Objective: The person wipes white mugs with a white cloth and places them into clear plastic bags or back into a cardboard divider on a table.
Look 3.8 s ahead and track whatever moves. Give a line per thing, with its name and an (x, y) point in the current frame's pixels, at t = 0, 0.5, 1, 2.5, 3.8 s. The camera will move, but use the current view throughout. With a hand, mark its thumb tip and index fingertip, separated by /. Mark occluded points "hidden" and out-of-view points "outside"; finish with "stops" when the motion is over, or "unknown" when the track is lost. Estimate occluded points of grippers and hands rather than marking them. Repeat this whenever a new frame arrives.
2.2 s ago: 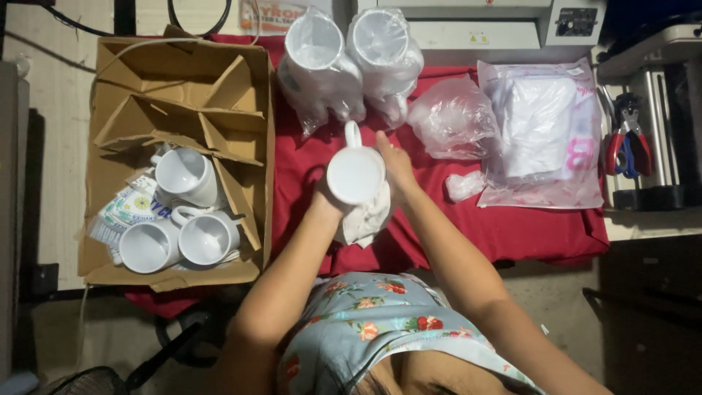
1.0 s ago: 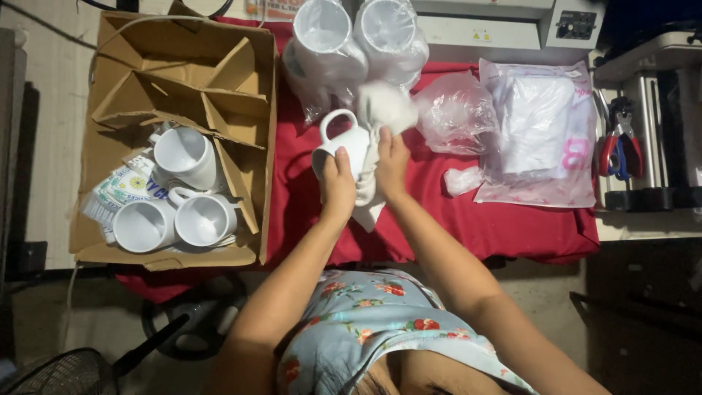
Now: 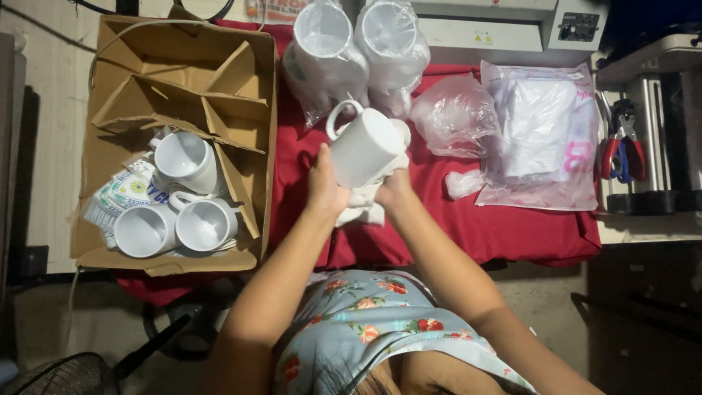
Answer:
white ceramic mug: (365, 148) (371, 151) (357, 163) (360, 150) (366, 146)
white wiping cloth: (373, 189) (412, 151) (386, 196) (355, 219) (418, 153)
left hand: (322, 145)/(345, 140) (325, 158)/(357, 156) (326, 152)/(346, 150) (336, 159)/(311, 122) (305, 146)/(313, 129)
right hand: (401, 143)/(377, 136) (401, 146)/(390, 137) (361, 172)/(352, 150) (371, 171)/(359, 157) (349, 188)/(354, 158)

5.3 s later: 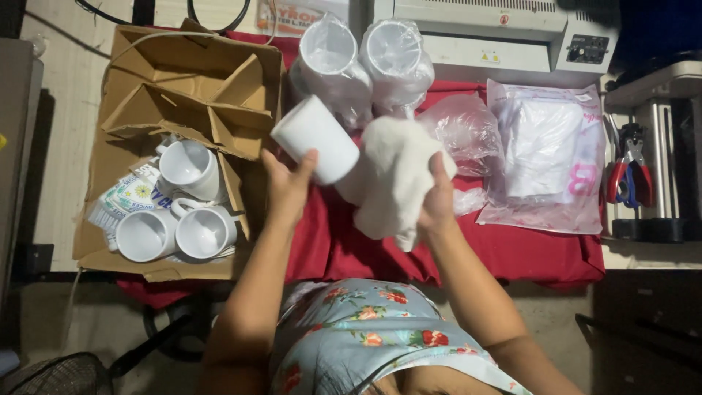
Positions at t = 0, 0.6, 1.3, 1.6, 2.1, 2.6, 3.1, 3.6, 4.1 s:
white ceramic mug: (315, 140) (381, 184) (363, 182) (367, 183) (366, 162) (362, 160) (329, 144) (393, 167) (410, 165)
white wiping cloth: (395, 178) (397, 137) (394, 148) (409, 156) (395, 193) (394, 190) (363, 218) (368, 237) (368, 237)
left hand: (312, 152)/(271, 144) (370, 204)/(352, 146) (377, 200)/(353, 149) (365, 203)/(359, 157) (351, 167)/(348, 159) (337, 151)/(370, 151) (304, 136)/(330, 135) (380, 151)/(397, 161) (397, 169)/(390, 162)
right hand: (433, 154)/(392, 145) (411, 132)/(372, 134) (394, 148)/(386, 139) (417, 134)/(394, 132) (404, 152)/(391, 144) (398, 155)/(388, 154) (352, 203)/(359, 202) (400, 179)/(409, 151) (425, 158)/(429, 164)

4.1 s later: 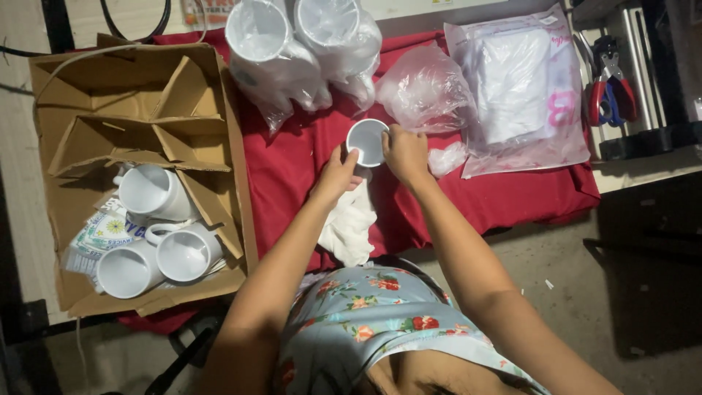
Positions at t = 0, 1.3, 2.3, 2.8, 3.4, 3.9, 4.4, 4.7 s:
small clear plastic bag: (446, 159) (360, 159) (317, 131) (345, 149) (328, 138) (338, 164) (339, 159) (312, 150)
left hand: (356, 150)/(350, 144) (368, 163)/(354, 149) (315, 173)/(307, 162) (299, 179)/(298, 179) (323, 183)/(319, 175) (280, 162)/(278, 154) (307, 180)/(318, 179) (277, 176)/(270, 142)
right hand: (382, 132)/(389, 137) (374, 160)/(371, 161) (322, 162)/(322, 151) (380, 116)/(379, 116) (348, 150)/(347, 154) (386, 150)/(389, 141) (360, 150)/(365, 110) (362, 139)/(368, 109)

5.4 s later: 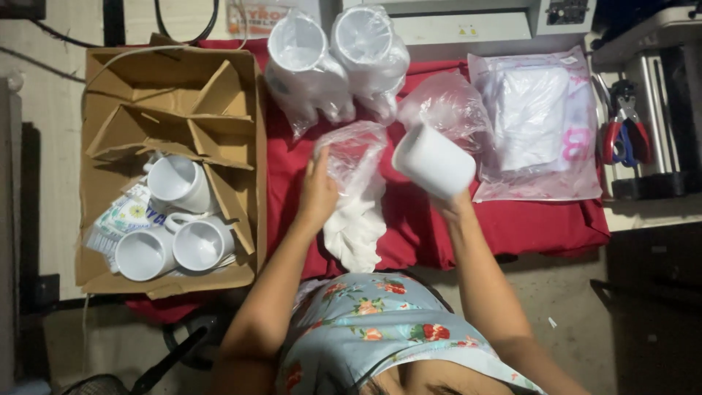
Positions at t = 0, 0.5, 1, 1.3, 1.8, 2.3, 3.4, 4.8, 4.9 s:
white ceramic mug: (434, 161) (415, 181) (390, 164) (386, 167) (376, 152) (381, 153) (387, 152) (348, 11) outside
small clear plastic bag: (353, 157) (377, 155) (362, 185) (383, 138) (373, 146) (387, 145) (387, 150) (348, 11) outside
left hand: (326, 178)/(324, 144) (367, 189)/(373, 156) (355, 192)/(349, 151) (357, 179)/(361, 141) (341, 158)/(344, 117) (352, 172)/(345, 147) (380, 162)/(379, 163) (343, 61)/(333, 40) (328, 39)/(322, 30)
right hand: (426, 168)/(424, 153) (418, 170)/(406, 154) (418, 157)/(415, 152) (399, 153)/(404, 147) (389, 142)/(399, 143) (428, 131)/(421, 125) (392, 170)/(392, 163) (357, 76)/(367, 56) (352, 63)/(356, 44)

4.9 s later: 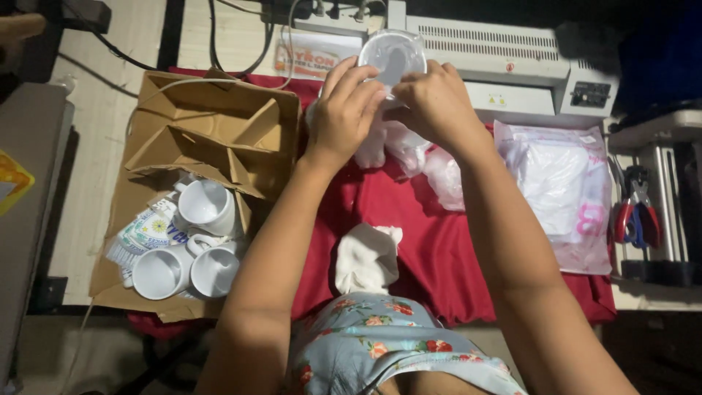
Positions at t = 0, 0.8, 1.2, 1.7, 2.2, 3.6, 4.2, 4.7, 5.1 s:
white ceramic mug: (392, 66) (388, 63) (396, 92) stops
white wiping cloth: (367, 259) (367, 259) (367, 259) (367, 259) (367, 259) (367, 259) (367, 259) (408, 210) (430, 177)
small clear plastic bag: (392, 66) (388, 61) (397, 97) stops
white ceramic mug: (216, 272) (216, 272) (216, 272) (216, 272) (216, 272) (263, 206) (346, 193) (344, 199) (349, 198)
left hand: (380, 95)/(377, 87) (397, 98)/(376, 58) (399, 102)/(381, 61) (382, 195)/(378, 178) (280, 198)/(270, 186) (218, 219)/(202, 207) (319, 179)/(346, 180) (319, 184)/(346, 186) (324, 182)/(350, 184)
right hand: (394, 117)/(400, 102) (396, 108)/(396, 81) (408, 119)/(412, 80) (482, 215)/(485, 211) (379, 203)/(379, 197) (285, 185)/(285, 173) (389, 198)/(379, 196) (428, 202)/(424, 206) (449, 195)/(444, 193)

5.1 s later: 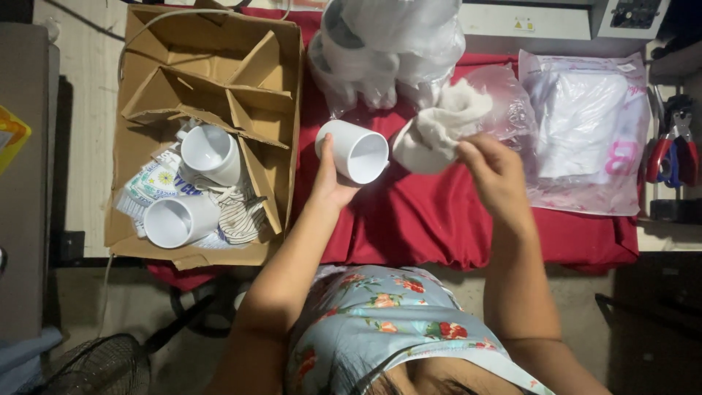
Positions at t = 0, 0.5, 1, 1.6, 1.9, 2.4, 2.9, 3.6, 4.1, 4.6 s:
white wiping cloth: (441, 128) (377, 171) (384, 205) (369, 211) (381, 201) (375, 205) (374, 210) (423, 164) (390, 199) (383, 205)
white ceramic mug: (352, 151) (348, 153) (368, 153) (376, 144) (391, 140) (381, 143) (383, 148) (375, 167) (381, 147) (384, 142)
left hand: (324, 134)/(353, 136) (341, 141)/(376, 148) (362, 145)/(344, 133) (357, 149)/(369, 137) (332, 132)/(341, 123) (346, 144)/(319, 130) (354, 146)/(329, 127) (365, 159)/(331, 118) (349, 155)/(337, 141) (360, 154)/(359, 145)
right hand: (463, 148)/(458, 145) (379, 188)/(377, 167) (358, 205)/(351, 169) (402, 171)/(371, 144) (384, 169)/(380, 146) (384, 170)/(381, 139) (391, 179)/(376, 144) (360, 231)/(355, 168) (363, 199)/(365, 153) (435, 141)/(377, 134)

